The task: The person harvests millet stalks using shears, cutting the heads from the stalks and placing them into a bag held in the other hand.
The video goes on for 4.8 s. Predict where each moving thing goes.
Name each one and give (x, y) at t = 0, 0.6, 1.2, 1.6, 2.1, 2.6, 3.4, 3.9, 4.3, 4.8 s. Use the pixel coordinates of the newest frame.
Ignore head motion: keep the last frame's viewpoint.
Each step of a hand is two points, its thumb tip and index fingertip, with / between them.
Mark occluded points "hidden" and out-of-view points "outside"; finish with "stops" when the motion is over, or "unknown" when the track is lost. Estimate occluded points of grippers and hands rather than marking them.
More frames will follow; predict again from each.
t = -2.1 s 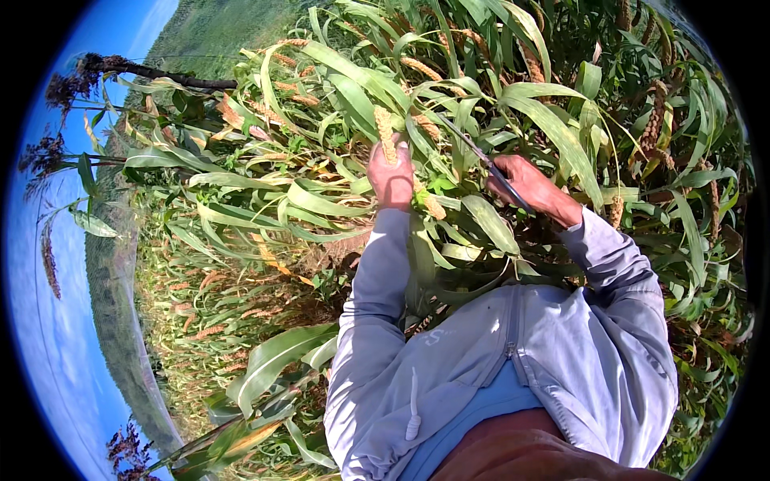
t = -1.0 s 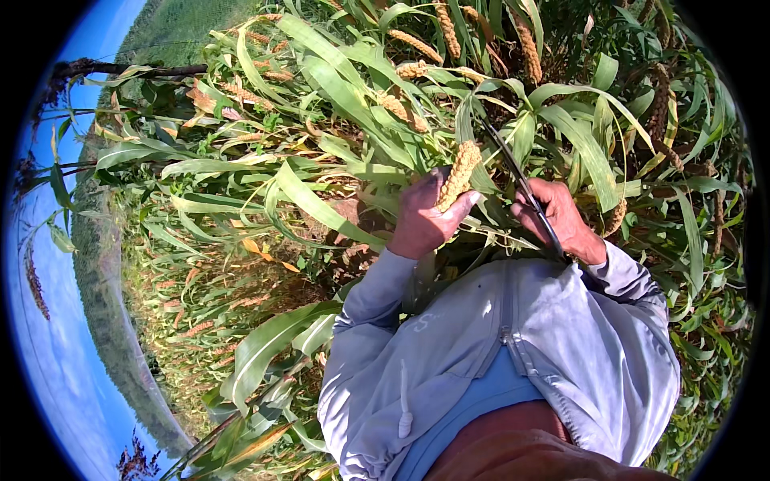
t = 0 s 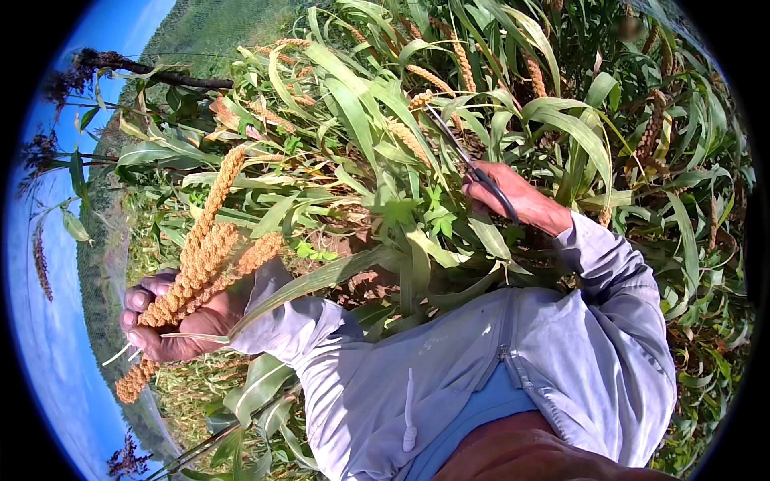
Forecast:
black-handled shears: (469, 165) (489, 144) (494, 128) (457, 126) (490, 168) (420, 162) (528, 138) (526, 148) (477, 206) (478, 184)
bunch of millet heads: (195, 274) (440, 86) (278, 202) (376, 189) (398, 169) (387, 200) (452, 140) (447, 147) (440, 227) (447, 222)
left hand: (139, 339)/(138, 314) (433, 104)/(424, 79) (230, 186)/(221, 143) (372, 167)/(374, 164) (389, 154)/(398, 137) (384, 189)/(395, 180) (462, 127)/(458, 120) (454, 138)/(452, 129) (452, 228)/(450, 218) (456, 226)/(454, 211)
right hand: (468, 191)/(479, 194) (481, 154)/(493, 159) (481, 148)/(489, 156) (450, 146)/(458, 143) (493, 190)/(497, 184) (419, 179)/(439, 180) (519, 157)/(527, 166) (518, 173)/(522, 175) (489, 214)/(491, 209) (484, 201)/(497, 205)

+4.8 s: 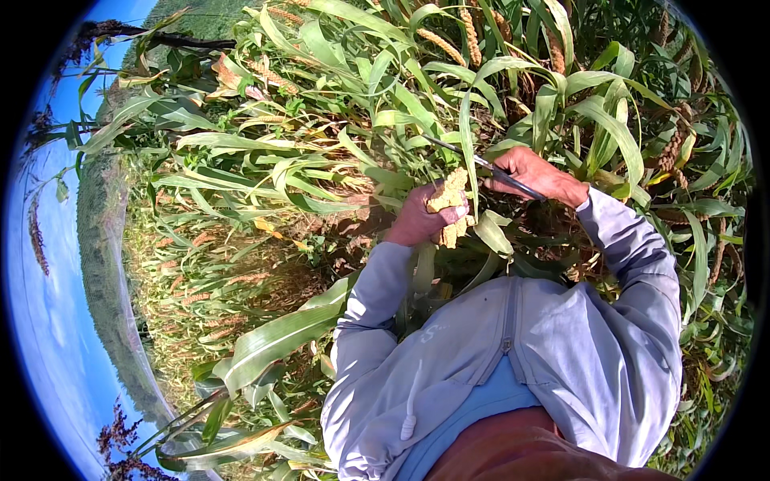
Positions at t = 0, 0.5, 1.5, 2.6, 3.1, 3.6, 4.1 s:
black-handled shears: (488, 166) (533, 128) (475, 186) (503, 0) (485, 36) (522, 7) (502, 18)
bunch of millet heads: (451, 202) (432, 61) (423, 206) (458, 136) (436, 69) (481, 63) (489, 116)
left hand: (461, 208)/(460, 192) (438, 43)/(430, 37) (427, 208)/(429, 182) (456, 121)/(453, 112) (440, 53)/(431, 42) (491, 51)/(479, 32) (495, 91)/(494, 80)
right hand: (493, 185)/(506, 191) (525, 146)/(536, 160) (477, 205)/(489, 212) (488, 7)/outside (476, 46)/(477, 41) (506, 25)/(511, 22) (492, 45)/(491, 35)

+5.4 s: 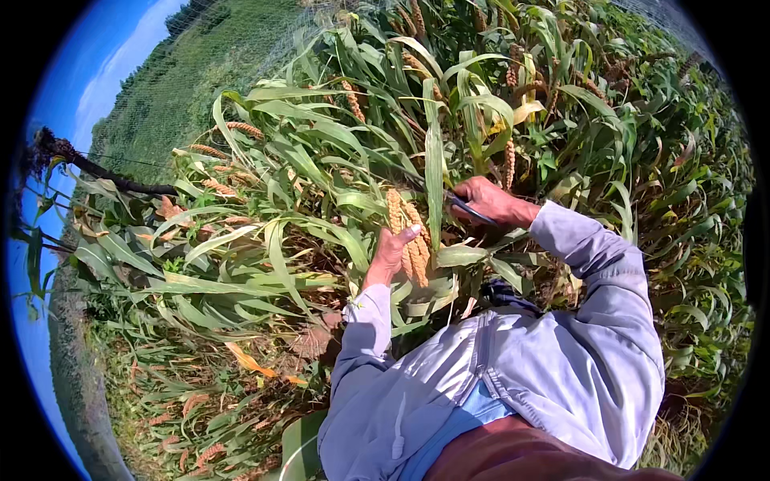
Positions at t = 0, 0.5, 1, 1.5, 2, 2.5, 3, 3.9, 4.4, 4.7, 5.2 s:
black-handled shears: (457, 202) (601, 240) (636, 416) (552, 431) (554, 434) (586, 386) (569, 447) (559, 457) (542, 459) (548, 461) (573, 456)
bunch of millet heads: (408, 234) (507, 253) (691, 330) (648, 377) (602, 370) (582, 361) (611, 377) hidden hidden hidden hidden
white woven sack: hidden (580, 364) (580, 364) (580, 364) (580, 364) (583, 373) (581, 393) (576, 390) (582, 394) (584, 393) (582, 387)
left hand: (417, 228)/(416, 215) (494, 272)/(510, 249) (696, 332)/(702, 321) (658, 381)/(654, 376) (608, 376)/(605, 372) (590, 366)/(593, 356) (611, 371)/(614, 362) (586, 348)/(578, 340) (580, 350)/(581, 348) (576, 345)/(577, 345) (599, 290)/(596, 293)
right hand: (452, 208)/(465, 209) (588, 253)/(590, 265) (637, 406)/(630, 407) (551, 431)/(546, 434) (551, 432)/(544, 435) (582, 395)/(582, 398) (577, 439)/(572, 443) (567, 449)/(568, 452) (548, 459)/(544, 458) (552, 458)/(549, 459) (571, 450)/(565, 453)

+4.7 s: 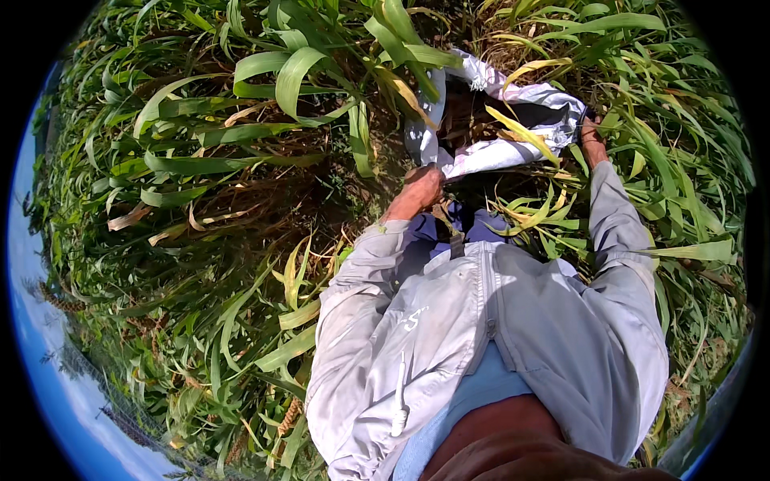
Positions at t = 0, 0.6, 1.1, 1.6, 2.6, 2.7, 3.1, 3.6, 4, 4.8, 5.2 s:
black-handled shears: (586, 120) (578, 99) (361, 151) (235, 129) (126, 152) (120, 167) (105, 203) (155, 268) (148, 270) (158, 252) (207, 244)
white woven sack: (491, 117) (481, 116) (437, 123) (437, 123) hidden hidden hidden hidden hidden hidden hidden
bunch of millet heads: hidden hidden hidden hidden (38, 198) (37, 211) (71, 296) (117, 359) (118, 352) (84, 319) (104, 369)
left hand: (439, 183)/(438, 177) (361, 203)/(366, 198) (56, 213)/(60, 191) (63, 115)/(64, 111) (40, 191)/(46, 181) (40, 209)/(45, 198) (55, 394)/(53, 388) (124, 349)/(131, 338) (121, 339)/(120, 332) (75, 315)/(81, 305) (97, 362)/(99, 353)
right hand: (582, 116)/(582, 117) (571, 109)/(576, 111) (346, 170)/(357, 152) (226, 151)/(235, 145) (133, 163)/(134, 135) (130, 175)/(131, 147) (109, 225)/(121, 205) (162, 284)/(173, 266) (155, 279)/(164, 265) (163, 261)/(171, 240) (216, 250)/(222, 234)

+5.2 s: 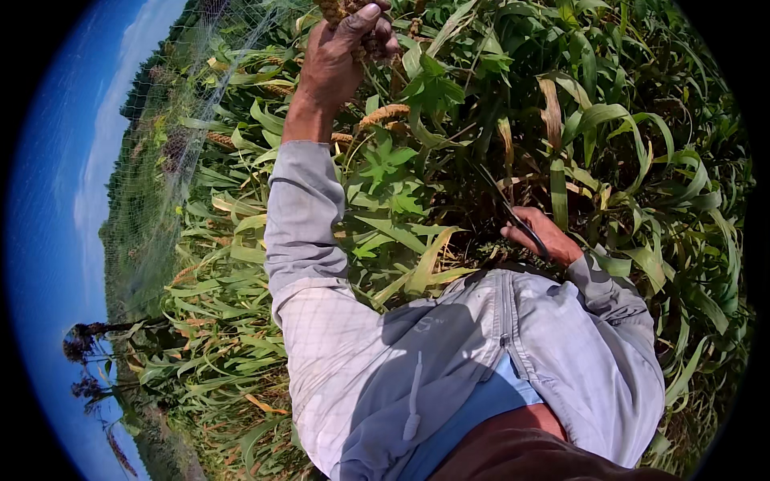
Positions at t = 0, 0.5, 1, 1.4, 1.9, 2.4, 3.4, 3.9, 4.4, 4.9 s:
black-handled shears: (508, 209) (413, 226) (495, 250) (560, 271) (413, 141) (445, 181) (409, 174) (405, 194) (422, 199) (415, 161)
bunch of millet heads: (349, 18) (330, 36) (313, 54) (301, 68) (262, 82) (363, 87) (269, 107) (327, 126) (262, 106) (368, 85)
left hand: (364, 7)/(378, 10) (309, 57)/(320, 50) (275, 90)/(287, 82) (282, 56)/(297, 47) (295, 87)/(316, 77) (375, 126)/(367, 127) (291, 129)/(292, 132) (329, 143)/(336, 142) (286, 126)/(296, 120) (371, 116)/(363, 118)
right hand: (503, 229)/(514, 231) (397, 230)/(415, 227) (548, 220)/(547, 223) (561, 298)/(557, 290) (412, 169)/(413, 183) (444, 206)/(456, 218) (408, 195)/(433, 199) (401, 203)/(408, 186) (420, 211)/(433, 206) (417, 178)/(434, 192)

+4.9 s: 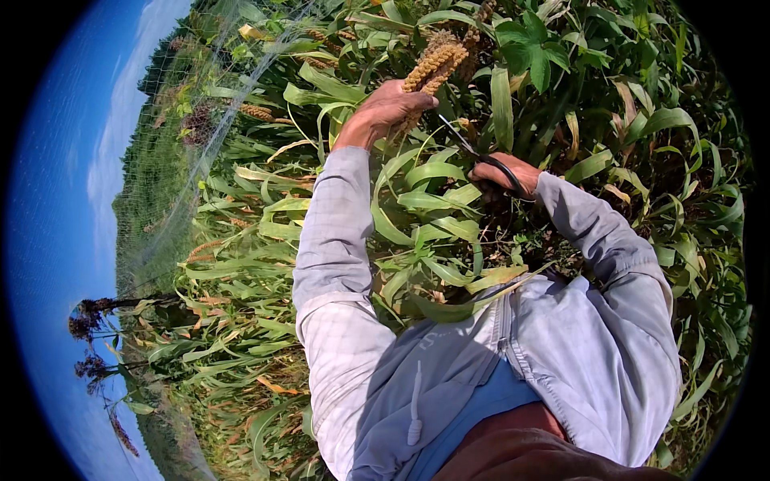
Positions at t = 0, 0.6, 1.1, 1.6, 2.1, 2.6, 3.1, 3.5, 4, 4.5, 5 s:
black-handled shears: (474, 153) (480, 194) (442, 167) (421, 110) (353, 169) (379, 144) (440, 144) (381, 140) (363, 125) (370, 175) (392, 156)
bunch of millet heads: (434, 69) (459, 87) (220, 165) (283, 122) (240, 200) (228, 216) (267, 151) (295, 104) (310, 72) (388, 96) (297, 64)
left hand: (436, 100)/(425, 102) (460, 132)/(458, 117) (254, 185)/(260, 153) (298, 145)/(311, 130) (268, 225)/(286, 184) (257, 232)/(251, 204) (295, 177)/(293, 155) (324, 125)/(318, 115) (329, 102)/(324, 97) (370, 130)/(358, 120) (319, 89)/(321, 73)
right hand: (476, 171)/(489, 187) (480, 205)/(496, 202) (449, 181)/(449, 156) (419, 136)/(436, 139) (368, 184)/(385, 185) (382, 166)/(413, 166) (443, 164)/(458, 173) (387, 159)/(397, 167) (362, 144)/(369, 150) (368, 176)/(386, 170) (394, 170)/(414, 172)

